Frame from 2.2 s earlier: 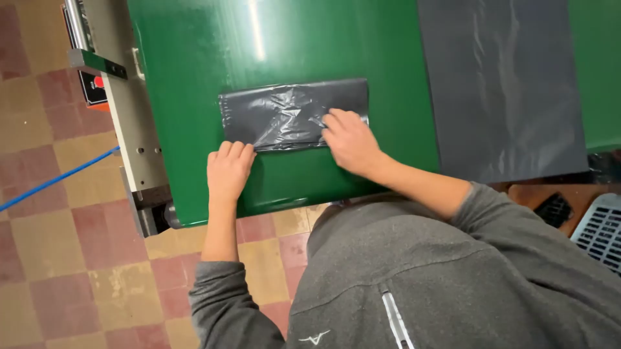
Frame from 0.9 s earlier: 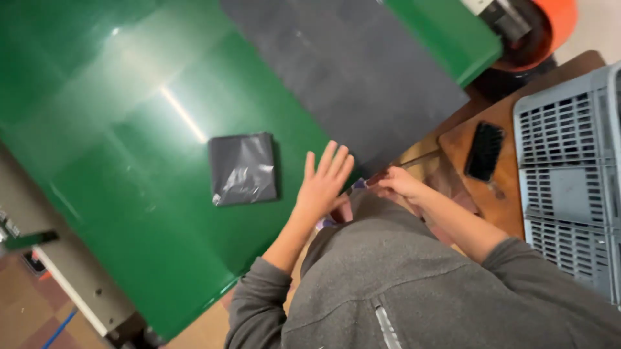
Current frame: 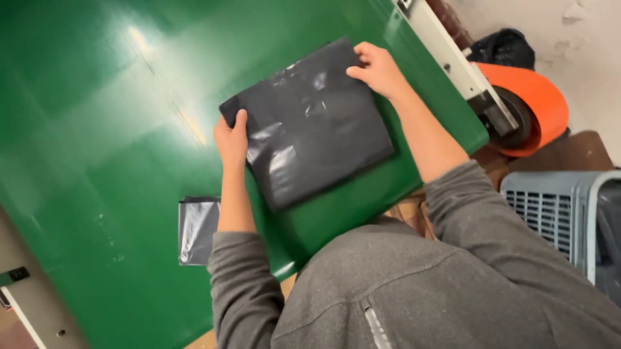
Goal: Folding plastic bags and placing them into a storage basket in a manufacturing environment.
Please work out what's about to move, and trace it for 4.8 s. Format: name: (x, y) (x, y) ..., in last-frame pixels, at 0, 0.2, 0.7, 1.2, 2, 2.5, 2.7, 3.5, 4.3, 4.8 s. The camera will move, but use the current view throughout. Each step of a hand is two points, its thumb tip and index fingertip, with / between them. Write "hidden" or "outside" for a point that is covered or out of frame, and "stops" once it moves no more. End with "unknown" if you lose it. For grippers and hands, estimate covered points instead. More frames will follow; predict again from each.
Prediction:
black plastic bag: (202, 231) (202, 231) (202, 231) (202, 231) (202, 231) (202, 231) (202, 231) (157, 209) (202, 262) (549, 317)
black plastic bag: (307, 124) (306, 131) (308, 130) (326, 140) (349, 157) (349, 162) (342, 162) (155, 202) (202, 257) (551, 313)
left hand: (241, 111)/(240, 106) (238, 115)/(236, 118) (256, 115)/(232, 108) (236, 149)/(274, 135) (339, 209)/(333, 204) (327, 155)/(312, 159) (317, 159)/(303, 158) (122, 206)/(108, 212) (201, 263)/(197, 250) (352, 308)/(354, 290)
right hand: (350, 73)/(353, 58) (324, 66)/(329, 41) (316, 71)/(317, 56) (379, 145)/(375, 140) (344, 208)/(335, 197) (370, 176)/(360, 169) (366, 175)/(365, 174) (158, 222)/(163, 198) (205, 271)/(211, 246) (596, 340)/(603, 336)

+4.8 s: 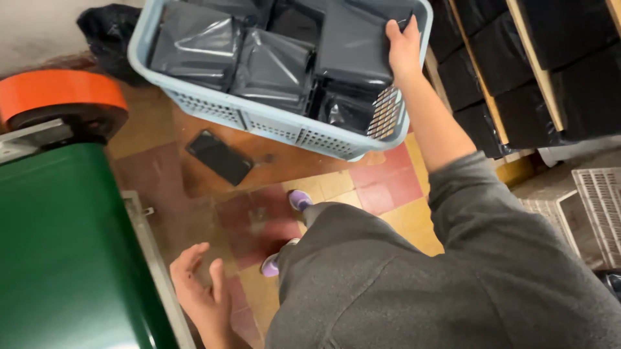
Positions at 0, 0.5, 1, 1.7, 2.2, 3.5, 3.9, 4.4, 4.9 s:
black plastic bag: (361, 47) (363, 55) (363, 64) hidden hidden hidden hidden hidden hidden
black plastic bag: (361, 41) (365, 46) (364, 55) hidden hidden hidden hidden hidden hidden
black plastic bag: hidden hidden hidden (66, 266) (35, 252) (38, 309) (45, 306) (72, 316) (72, 308)
left hand: (219, 257)/(199, 248) (239, 227)/(226, 217) (238, 242)/(225, 235) (223, 287)/(196, 297) (179, 265)/(156, 257) outside outside outside/(56, 348) (130, 348)/outside
right hand: (391, 20)/(394, 11) (387, 37)/(403, 26) (356, 83)/(350, 45) (368, 26)/(369, 34) (203, 189)/(184, 179) outside outside (99, 274)/(83, 286) (120, 254)/(105, 267)

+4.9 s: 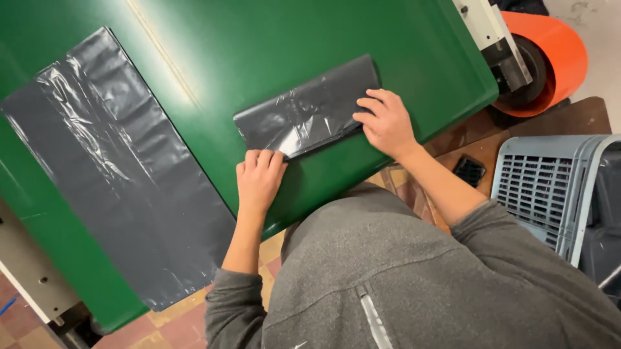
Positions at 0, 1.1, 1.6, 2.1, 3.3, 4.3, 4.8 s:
black plastic bag: (309, 110) (327, 100) (320, 102) (342, 84) stops
black plastic bag: (121, 170) (121, 170) (121, 170) (145, 156) (180, 157) (185, 170) (227, 149)
left hand: (284, 164)/(279, 155) (307, 96)/(290, 106) (254, 230)/(217, 200) (152, 264)/(126, 247) (139, 144)/(115, 131) (162, 226)/(158, 229) (177, 149)/(187, 160)
right hand: (366, 123)/(358, 117) (316, 123)/(318, 109) (286, 136)/(284, 98) (228, 224)/(210, 217) (186, 100)/(181, 89) (208, 206)/(186, 196) (246, 163)/(240, 163)

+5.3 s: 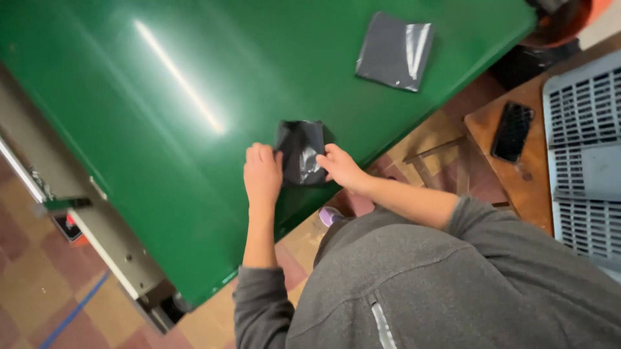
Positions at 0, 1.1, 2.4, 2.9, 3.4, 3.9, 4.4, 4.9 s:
black plastic bag: (395, 52) (382, 57) outside hidden hidden hidden hidden hidden
black plastic bag: (301, 152) (385, 50) outside hidden hidden hidden hidden hidden
black plastic bag: hidden hidden hidden (407, 74) (401, 87) (401, 71) (380, 78) (381, 79)
left hand: (279, 153)/(269, 154) (365, 44)/(350, 38) (512, 190)/(514, 180) (446, 189)/(446, 167) (442, 198)/(447, 188) (345, 76)/(349, 89) (325, 84)/(321, 89) (389, 71)/(382, 68)
right hand: (317, 157)/(313, 157) (404, 42)/(419, 14) outside outside (515, 149)/(507, 130) (472, 1)/outside outside (395, 13)/(394, 4)

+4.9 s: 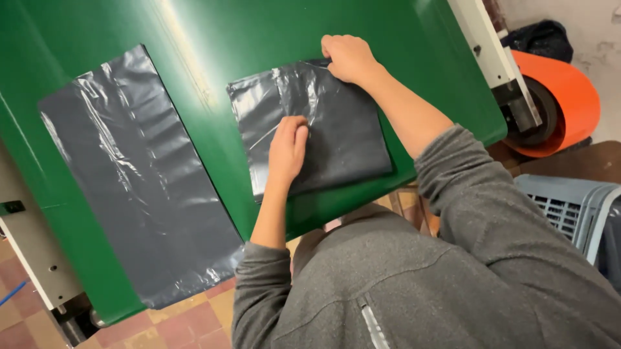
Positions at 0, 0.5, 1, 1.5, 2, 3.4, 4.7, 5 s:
black plastic bag: (310, 128) (329, 155) (349, 146) (356, 153) (354, 159) (327, 134) stops
black plastic bag: (138, 177) (138, 177) (138, 177) (138, 177) (138, 177) (123, 168) (115, 199) (140, 188)
left hand: (305, 129)/(302, 122) (236, 155)/(273, 143) (314, 200)/(311, 199) (323, 152)/(325, 170) (306, 181)/(296, 175) (14, 178)/(13, 173) (42, 247)/outside (110, 257)/(103, 258)
right hand: (334, 69)/(334, 60) (384, 180)/(383, 178) (357, 207)/(346, 194) (379, 189)/(374, 184) (306, 204)/(301, 179) (132, 139)/(137, 129) (140, 216)/(127, 215) (116, 254)/(91, 243)

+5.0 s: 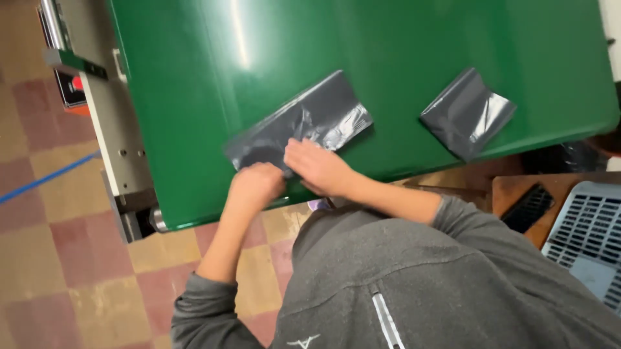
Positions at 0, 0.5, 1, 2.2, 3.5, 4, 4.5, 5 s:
black plastic bag: (468, 114) (468, 114) (468, 114) (546, 122) outside outside hidden hidden
black plastic bag: (299, 126) (335, 110) (434, 111) outside outside outside hidden hidden
black plastic bag: hidden hidden hidden hidden hidden hidden (472, 37) (506, 82)
left hand: (278, 182)/(272, 181) (309, 108)/(304, 114) (417, 112)/(416, 102) outside (579, 155)/(581, 142) (535, 180)/(536, 166) (457, 167)/(459, 145) (500, 177)/(499, 168)
right hand: (305, 173)/(291, 157) (360, 124)/(354, 123) (448, 124)/(461, 112) outside outside outside unknown

